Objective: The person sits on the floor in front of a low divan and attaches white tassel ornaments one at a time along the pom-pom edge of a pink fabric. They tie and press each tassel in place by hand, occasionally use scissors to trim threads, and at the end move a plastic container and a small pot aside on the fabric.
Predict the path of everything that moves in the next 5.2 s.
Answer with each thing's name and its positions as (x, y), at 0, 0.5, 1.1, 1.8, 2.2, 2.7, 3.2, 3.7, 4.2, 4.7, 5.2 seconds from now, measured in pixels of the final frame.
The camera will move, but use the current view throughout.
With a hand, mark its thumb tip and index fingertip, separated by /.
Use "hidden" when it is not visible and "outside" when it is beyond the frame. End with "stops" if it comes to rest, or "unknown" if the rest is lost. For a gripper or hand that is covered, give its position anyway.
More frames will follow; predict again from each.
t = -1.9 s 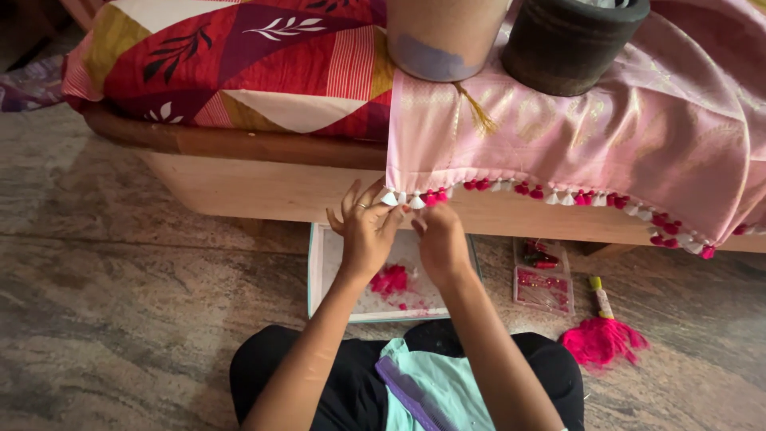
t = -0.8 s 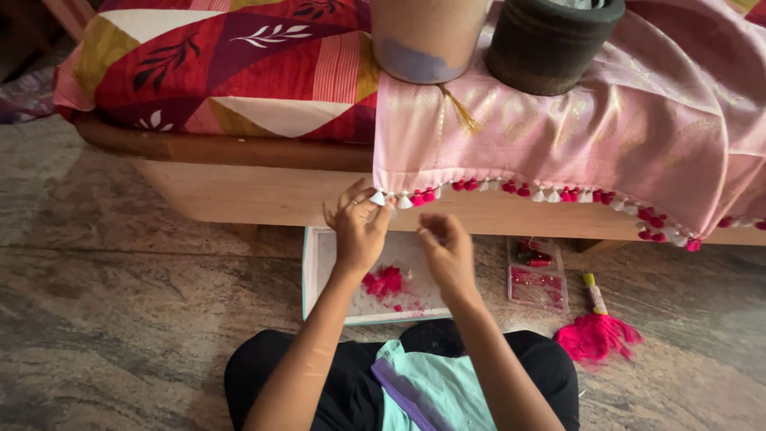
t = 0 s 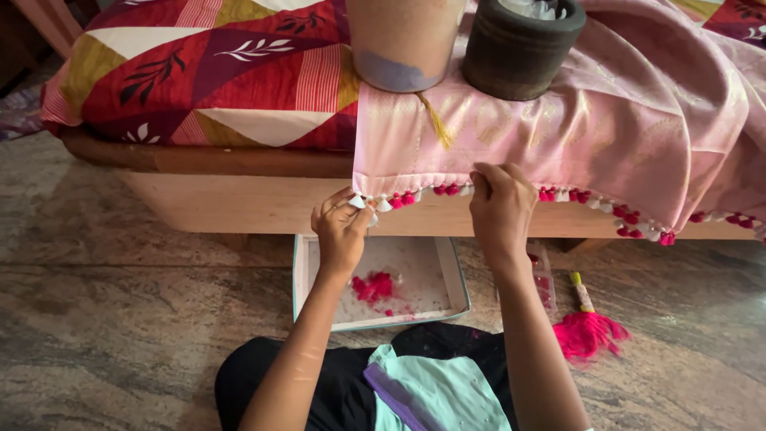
right hand: (476, 172)/(479, 165) (494, 138)/(489, 134) (464, 144)/(456, 129) (443, 147)/(451, 136) (450, 143)/(454, 137) (453, 159)/(452, 149) (451, 151)/(450, 145) (452, 153)/(448, 151) (445, 171)/(441, 174) (467, 183)/(467, 182) (450, 157)/(454, 144)

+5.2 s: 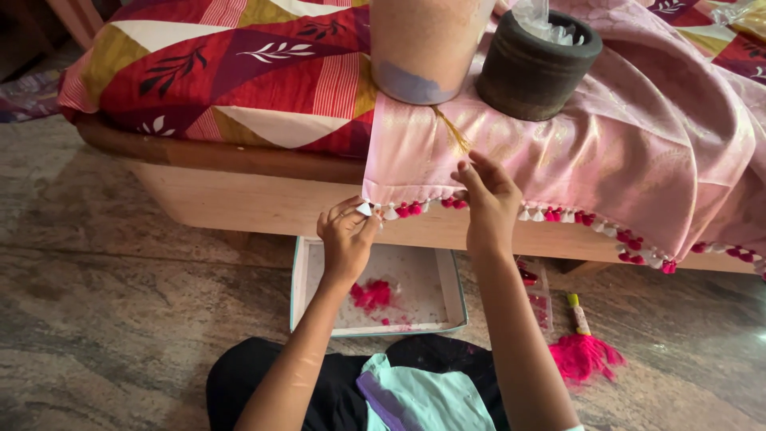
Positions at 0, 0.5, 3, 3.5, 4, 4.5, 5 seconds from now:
gold thread strand: hidden (462, 153) (598, 413) hidden hidden hidden hidden
left hand: (380, 217)/(381, 212) (378, 218)/(380, 213) (377, 199)/(380, 201) (380, 201)/(382, 206) (383, 203)/(387, 201) stops
right hand: (466, 165)/(470, 153) (462, 161)/(459, 162) (587, 361)/(587, 338) unknown

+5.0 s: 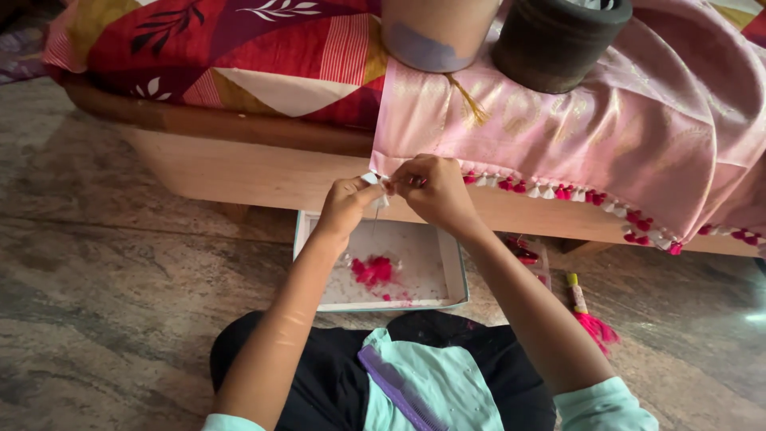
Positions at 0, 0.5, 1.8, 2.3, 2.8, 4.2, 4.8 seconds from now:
right hand: (402, 183)/(394, 179) (400, 184)/(397, 178) (394, 193)/(386, 186) (393, 203)/(389, 183) (395, 190)/(392, 188) (363, 165)/(371, 166) (410, 194)/(404, 172)

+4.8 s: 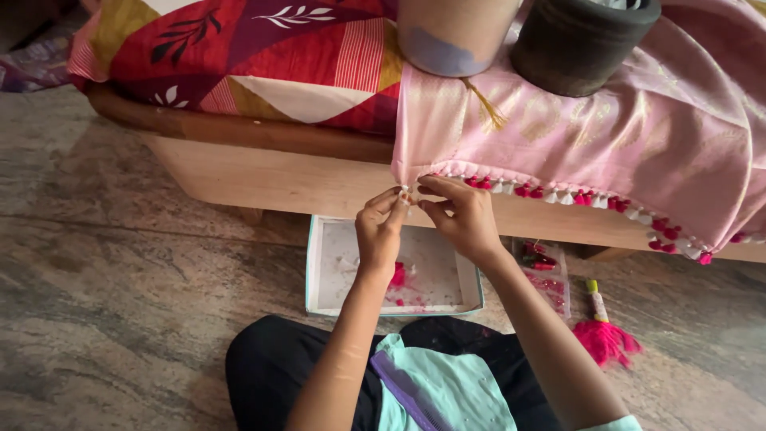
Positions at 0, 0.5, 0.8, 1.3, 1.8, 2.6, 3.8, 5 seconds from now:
white thread tassel: (406, 205) (400, 199) (400, 195) (403, 193) (398, 191) (406, 197) (409, 201) (407, 193)
left hand: (405, 195)/(415, 200) (398, 195)/(403, 196) (402, 194)/(404, 191) (399, 188)/(405, 188) (397, 188)/(393, 182) (405, 191)/(404, 193) (410, 189)/(409, 183) (398, 174)/(395, 180)
right hand: (426, 202)/(421, 178) (442, 206)/(422, 191) (375, 169)/(379, 166) (420, 190)/(413, 179) (412, 189)/(406, 182) (415, 182)/(411, 184) (420, 187)/(421, 183) (419, 195)/(419, 195)

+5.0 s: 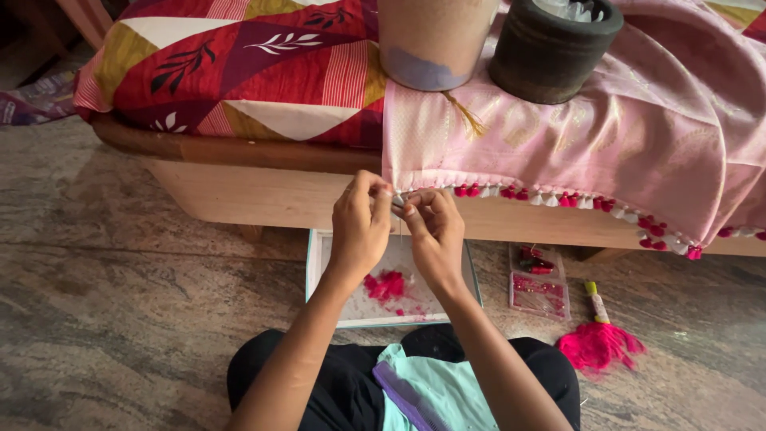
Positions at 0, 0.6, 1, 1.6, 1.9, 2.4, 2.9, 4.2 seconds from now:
left hand: (388, 186)/(386, 191) (395, 189)/(393, 185) (397, 191)/(391, 189) (397, 187)/(397, 185) (397, 191)/(397, 191) (386, 180)/(385, 181) (400, 173)/(395, 198) (383, 200)/(383, 199)
right hand: (409, 205)/(410, 205) (407, 193)/(412, 183) (410, 191)/(405, 183) (404, 199)/(406, 192) (409, 202)/(410, 200) (427, 187)/(429, 185) (412, 182)/(416, 185) unknown

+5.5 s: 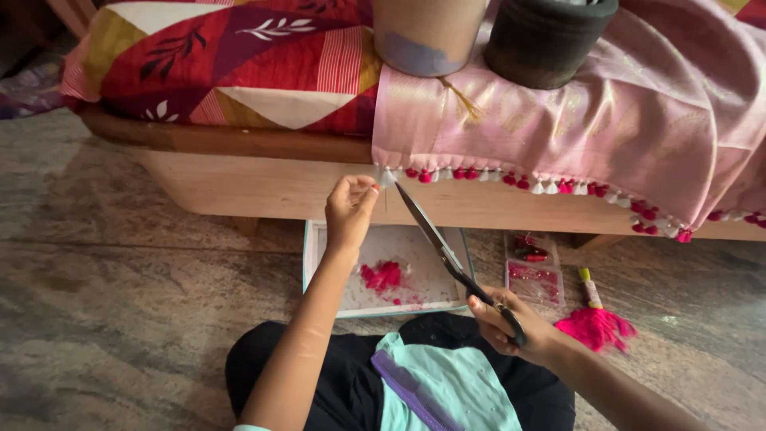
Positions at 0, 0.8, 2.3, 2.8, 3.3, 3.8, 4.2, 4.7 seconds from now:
white shallow box tray: (387, 269) (387, 269) (387, 269) (387, 269) (387, 269) (373, 262) (337, 271) (337, 271)
purple comb: (406, 391) (406, 391) (406, 391) (406, 391) (406, 391) (406, 391) (384, 382) (409, 321)
large black-handled scissors: (452, 263) (502, 236) hidden hidden hidden hidden hidden hidden
white thread tassel: (387, 178) (397, 188) (397, 188) (397, 188) (397, 188) (397, 188) (394, 212) (379, 214)
thin metal needle: (385, 201) (387, 234) (386, 269) (443, 323) hidden hidden hidden hidden
left hand: (373, 188)/(372, 184) (390, 204)/(396, 193) (369, 270)/(370, 275) (433, 316)/(429, 321) (406, 268)/(402, 252) (390, 177)/(379, 167) (391, 184)/(394, 180) (381, 188)/(391, 192)
right hand: (474, 300)/(481, 314) (569, 274)/(557, 247) (506, 387)/(514, 360) (469, 388)/(461, 360) (498, 293)/(497, 289) (437, 323)/(442, 324) (372, 397)/(380, 378) (410, 322)/(408, 301)

